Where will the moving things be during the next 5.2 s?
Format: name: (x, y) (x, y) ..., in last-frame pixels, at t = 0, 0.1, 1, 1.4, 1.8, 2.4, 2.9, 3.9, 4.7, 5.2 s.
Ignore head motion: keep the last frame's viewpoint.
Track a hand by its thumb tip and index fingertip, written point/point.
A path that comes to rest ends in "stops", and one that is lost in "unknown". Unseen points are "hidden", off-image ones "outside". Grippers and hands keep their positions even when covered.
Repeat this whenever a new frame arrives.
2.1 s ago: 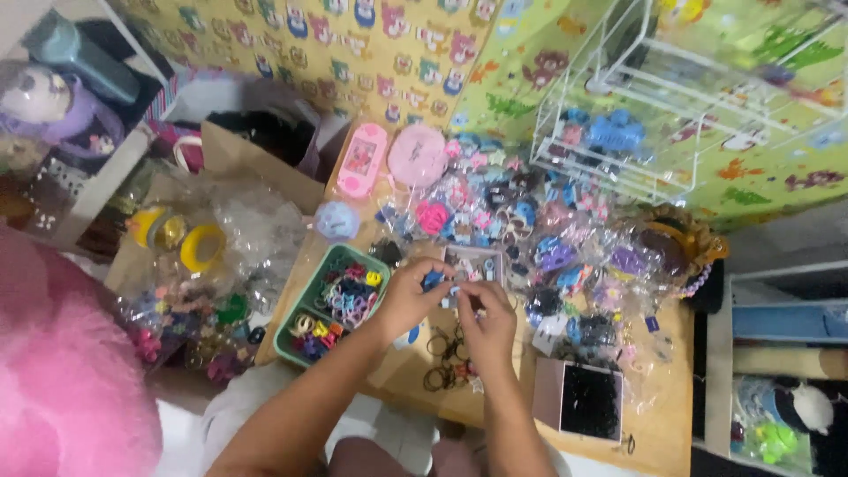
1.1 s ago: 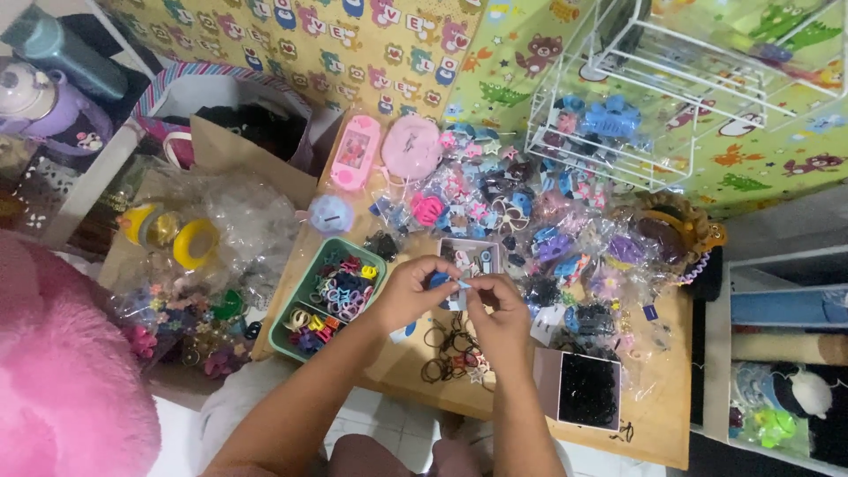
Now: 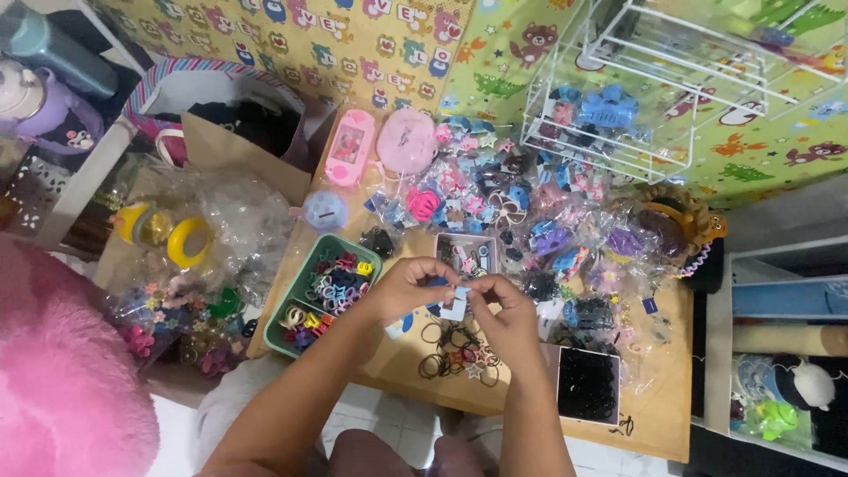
blue and white display card: (452, 299) (453, 299) (446, 287) (448, 289) (449, 291) (441, 280) (439, 277) (419, 252) (443, 279) (448, 292)
small hair clip: hidden hidden hidden hidden hidden hidden hidden hidden (488, 291) (460, 297)
left hand: (454, 296)/(455, 285) (453, 297)/(456, 285) (452, 281)/(459, 269) (454, 284)/(458, 271) (455, 285)/(461, 280) (446, 277)/(456, 269) (446, 280)/(451, 263) (426, 252)/(426, 236) (449, 282)/(458, 268) (450, 290)/(458, 277)
right hand: (469, 294)/(466, 288) (471, 295)/(467, 287) (470, 288)/(464, 281) (472, 289)/(467, 279) (471, 287)/(472, 278) (457, 293)/(458, 293) (475, 290)/(470, 281) (462, 260)/(467, 259) (489, 300)/(492, 288) (468, 301)/(462, 294)

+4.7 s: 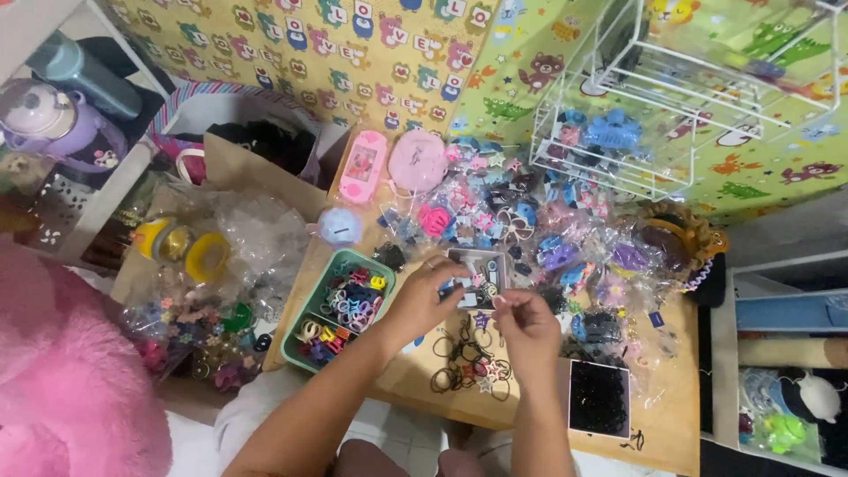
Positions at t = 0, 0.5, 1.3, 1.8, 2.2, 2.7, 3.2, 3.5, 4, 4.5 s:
blue and white display card: (456, 288) (461, 300) (458, 299) (449, 289) (448, 284) (440, 270) (434, 267) (435, 268) (457, 300) (456, 298)
small hair clip: (500, 299) (473, 305) (465, 306) (462, 309) (471, 308) hidden hidden hidden hidden hidden
left hand: (462, 290)/(471, 276) (462, 299)/(470, 286) (458, 305)/(469, 290) (452, 289)/(462, 272) (454, 285)/(462, 265) (444, 277)/(451, 254) (439, 273)/(446, 250) (441, 277)/(449, 254) (463, 306)/(472, 284) (462, 305)/(468, 282)
right hand: (501, 308)/(503, 296) (481, 308)/(475, 301) (472, 320)/(465, 313) (472, 312)/(463, 311) (484, 311)/(476, 304) (488, 276)/(497, 271) (489, 271)/(495, 269) (494, 271)/(499, 271) (484, 307)/(484, 295) (479, 310)/(476, 299)

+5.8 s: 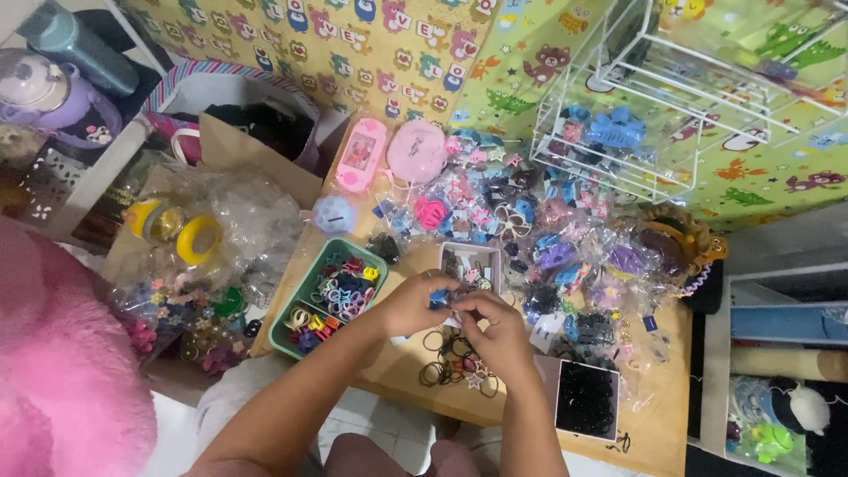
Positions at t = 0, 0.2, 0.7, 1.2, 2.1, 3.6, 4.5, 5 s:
left hand: (451, 312)/(457, 287) (453, 310)/(459, 286) (453, 303)/(455, 280) (453, 293)/(459, 270) (454, 295)/(463, 278) (446, 284)/(455, 266) (446, 282)/(452, 272) (443, 287)/(457, 276)
right hand: (462, 313)/(453, 308) (464, 314)/(452, 308) (467, 312)/(454, 304) (473, 308)/(463, 304) (470, 310)/(472, 302) (473, 295)/(471, 291) (473, 293)/(474, 284) (468, 301)/(473, 279)

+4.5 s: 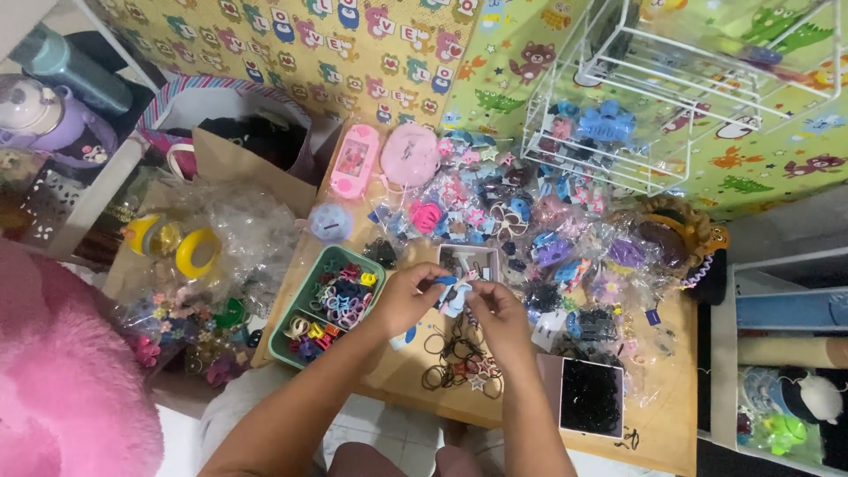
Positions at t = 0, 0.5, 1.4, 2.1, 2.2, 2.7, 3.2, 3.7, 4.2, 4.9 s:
blue and white display card: (452, 293) (446, 299) (462, 290) (466, 290) (468, 291) (460, 294) (449, 324) (415, 372) (402, 356) (402, 356)
blue and white display card: (404, 338) (404, 338) (404, 338) (404, 338) (404, 338) (404, 338) (404, 338) (414, 332) (419, 338) (427, 297)
left hand: (442, 285)/(448, 275) (439, 290)/(453, 279) (443, 281)/(449, 281) (450, 289)/(450, 280) (452, 291)/(454, 286) (470, 316)/(460, 278) (407, 307)/(408, 288) (396, 344)/(408, 319) (404, 344)/(422, 313) (430, 306)/(424, 295)
right hand: (469, 295)/(470, 285) (465, 303)/(468, 280) (476, 291)/(479, 291) (477, 289)/(481, 287) (479, 289)/(483, 287) (472, 292)/(479, 294) (458, 324)/(456, 312) (427, 365)/(422, 364) (421, 368)/(419, 367) (435, 336)/(431, 327)

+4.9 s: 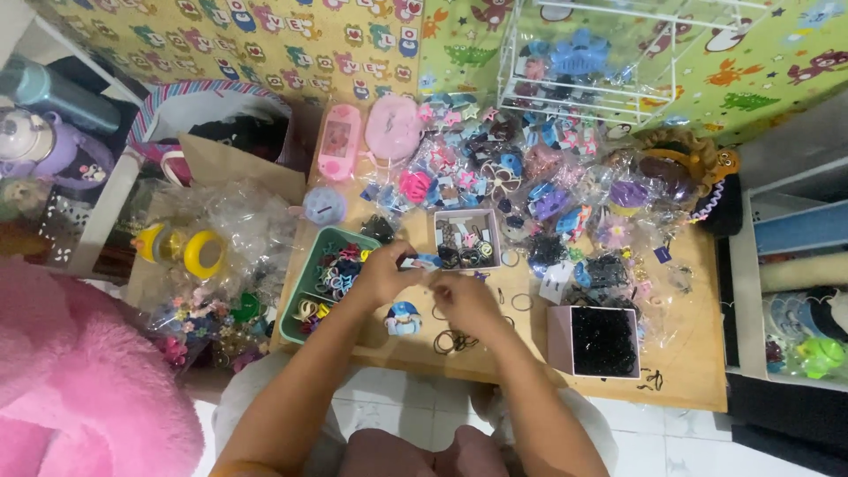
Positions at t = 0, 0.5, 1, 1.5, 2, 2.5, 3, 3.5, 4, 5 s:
blue and white display card: (420, 262) (452, 261) (448, 267) (378, 216) (324, 205) (324, 205) (375, 236) (410, 251) (423, 260) (429, 259)
small pale hair tie: hidden hidden hidden hidden hidden hidden (427, 268) (434, 255) (447, 258) (453, 254)
left hand: (426, 272)/(419, 262) (449, 273)/(444, 263) (451, 274)/(459, 254) (387, 226)/(384, 208) (336, 207)/(328, 190) (342, 209)/(333, 189) (393, 238)/(392, 220) (429, 257)/(429, 245) (444, 269)/(445, 255) (441, 267)/(445, 258)
right hand: (434, 300)/(430, 291) (468, 265)/(466, 265) (462, 263)/(461, 259) (510, 245)/(514, 239) (373, 295)/(376, 292) (359, 281)/(357, 285) (427, 272)/(432, 270) (436, 262)/(439, 261) (449, 263)/(454, 261) (462, 264)/(461, 263)

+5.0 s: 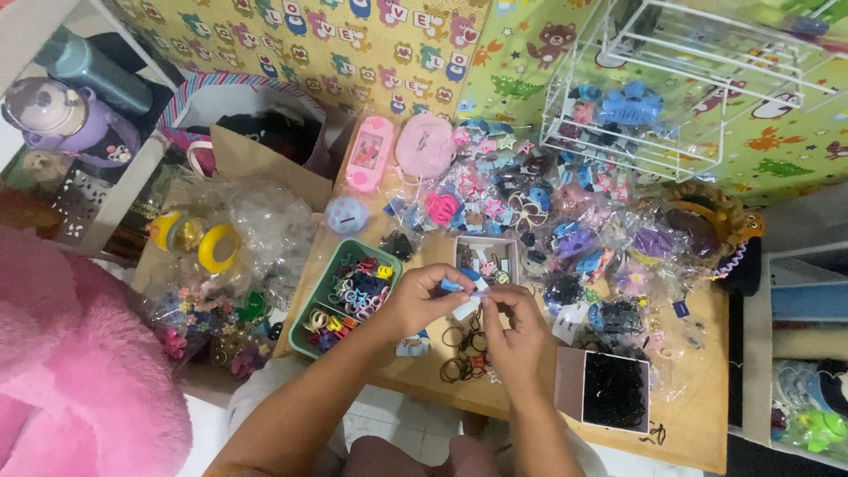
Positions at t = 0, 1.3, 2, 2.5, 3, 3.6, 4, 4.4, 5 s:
blue and white display card: (462, 291) (346, 220) (329, 228) (406, 263) (456, 284) (454, 283) (456, 288) (455, 286) (449, 295)
small lilac hair tie: hidden hidden hidden (438, 299) (472, 288) (468, 286) (471, 287) (475, 285) (462, 285)
left hand: (467, 297)/(472, 288) (349, 227)/(355, 218) (336, 227)/(345, 220) (411, 259)/(419, 251) (461, 285)/(469, 275) (463, 290)/(469, 277) (460, 286)/(469, 280) (459, 282)/(467, 277) (451, 289)/(460, 293)
right hand: (489, 297)/(488, 296) (409, 318)/(415, 310) (376, 310)/(380, 304) (436, 303)/(440, 297) (477, 289)/(479, 286) (471, 289)/(472, 288) (474, 290)/(475, 289) (475, 291)/(484, 282) (471, 288)/(474, 282)

